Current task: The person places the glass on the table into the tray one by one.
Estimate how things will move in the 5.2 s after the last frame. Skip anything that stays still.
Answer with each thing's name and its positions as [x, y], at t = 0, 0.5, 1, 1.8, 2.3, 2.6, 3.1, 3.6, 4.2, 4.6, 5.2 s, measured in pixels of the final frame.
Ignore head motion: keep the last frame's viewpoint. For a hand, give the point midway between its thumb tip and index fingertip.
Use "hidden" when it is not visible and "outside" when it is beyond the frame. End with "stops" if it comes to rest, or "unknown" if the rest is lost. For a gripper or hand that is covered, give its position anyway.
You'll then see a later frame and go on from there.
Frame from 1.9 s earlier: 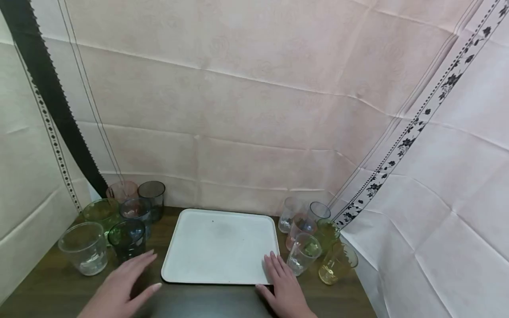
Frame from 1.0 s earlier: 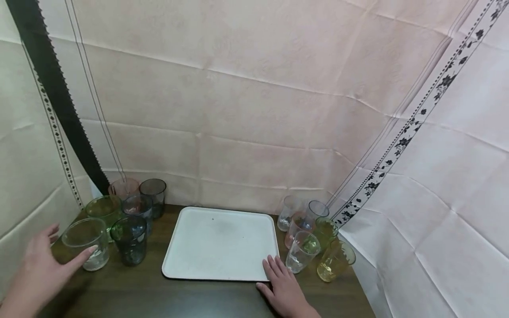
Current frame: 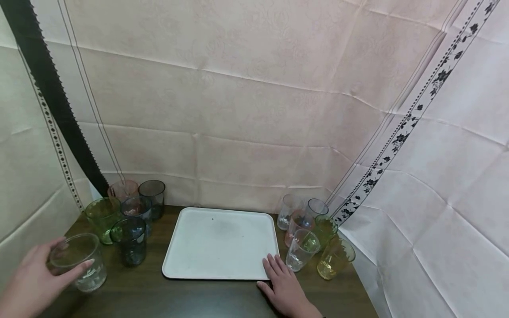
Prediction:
clear glass: [80, 262] [88, 278] [120, 282] [183, 243] [191, 218] [191, 209] [192, 202] stops
left hand: [75, 249] [85, 265] [119, 270] [184, 230] [191, 208] [189, 199] [189, 192] [190, 191] [191, 191] [192, 192] [173, 244]

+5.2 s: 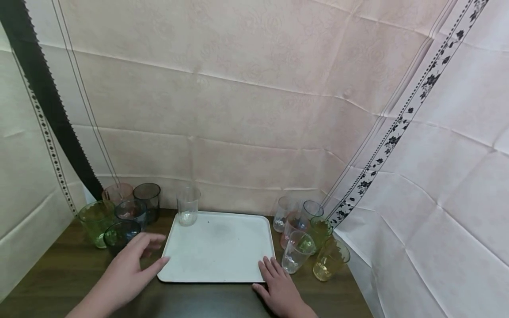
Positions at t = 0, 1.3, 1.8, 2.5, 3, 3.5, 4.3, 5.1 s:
smoky gray glass: [122, 237] [125, 243] [126, 243] [126, 245] [136, 242] [158, 236] [183, 223] [182, 224]
left hand: [168, 247] [115, 243] [120, 241] [122, 241] [133, 240] [154, 230] [178, 218] [178, 221]

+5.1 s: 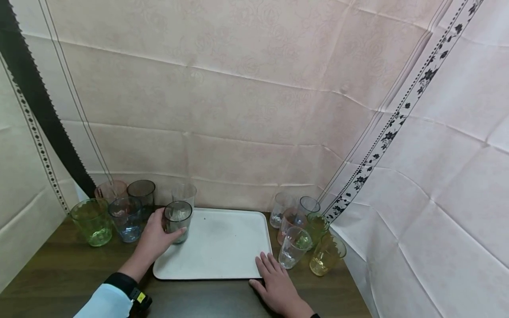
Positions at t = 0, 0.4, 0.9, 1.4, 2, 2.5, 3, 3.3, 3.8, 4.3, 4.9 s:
green glass: [91, 223] [91, 223] [91, 223] [91, 223] [91, 223] [91, 223] [93, 223] [92, 223] [85, 230] [91, 244] [134, 241]
left hand: [174, 218] [174, 218] [170, 222] [149, 245] [89, 247] [82, 220] [88, 217] [87, 217] [80, 224] [90, 237] [132, 235]

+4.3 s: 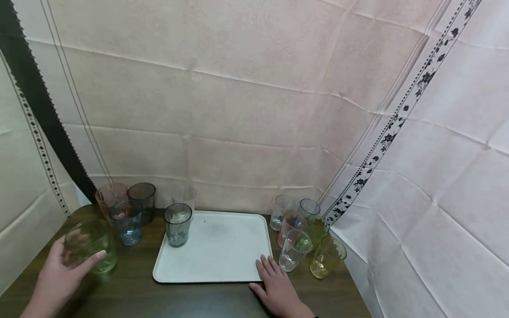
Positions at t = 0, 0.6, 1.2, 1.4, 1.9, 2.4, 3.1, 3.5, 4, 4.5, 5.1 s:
green glass: [92, 246] [134, 244] [166, 246] [169, 249] stops
left hand: [90, 239] [132, 238] [163, 240] [167, 242] [167, 245] [167, 245] [163, 254] [167, 258] unknown

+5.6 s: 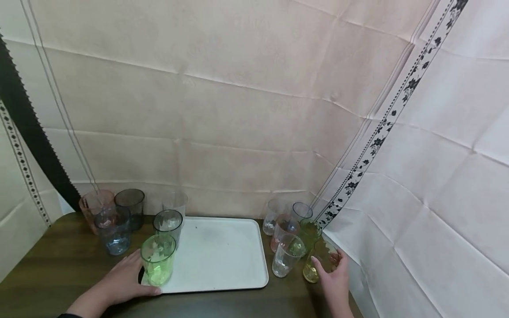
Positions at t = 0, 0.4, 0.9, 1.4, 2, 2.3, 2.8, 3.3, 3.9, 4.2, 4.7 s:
yellow glass: [321, 261] [321, 263] [319, 273] [303, 277] [262, 274] [246, 274] [223, 277] [211, 248] [205, 223] [203, 218] [200, 214]
right hand: [324, 253] [324, 254] [322, 264] [306, 269] [262, 264] [246, 265] [224, 266] [210, 238] [205, 213] [204, 207] [199, 203]

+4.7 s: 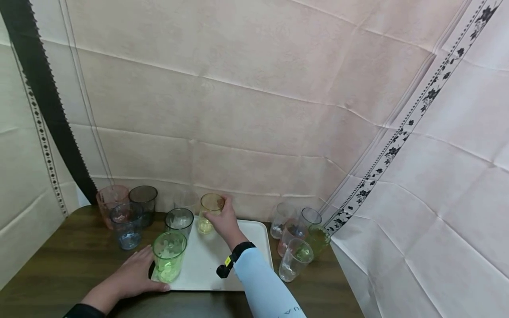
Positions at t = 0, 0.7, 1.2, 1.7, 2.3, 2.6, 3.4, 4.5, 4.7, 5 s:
clear glass: [296, 260] [296, 260] [296, 260] [296, 260] [296, 260] [296, 260] [296, 260] [289, 259] [284, 258] [266, 252]
right hand: [210, 203] [209, 204] [219, 206] [232, 227] [264, 269] [290, 271] [298, 252] [290, 249] [284, 248] [266, 242]

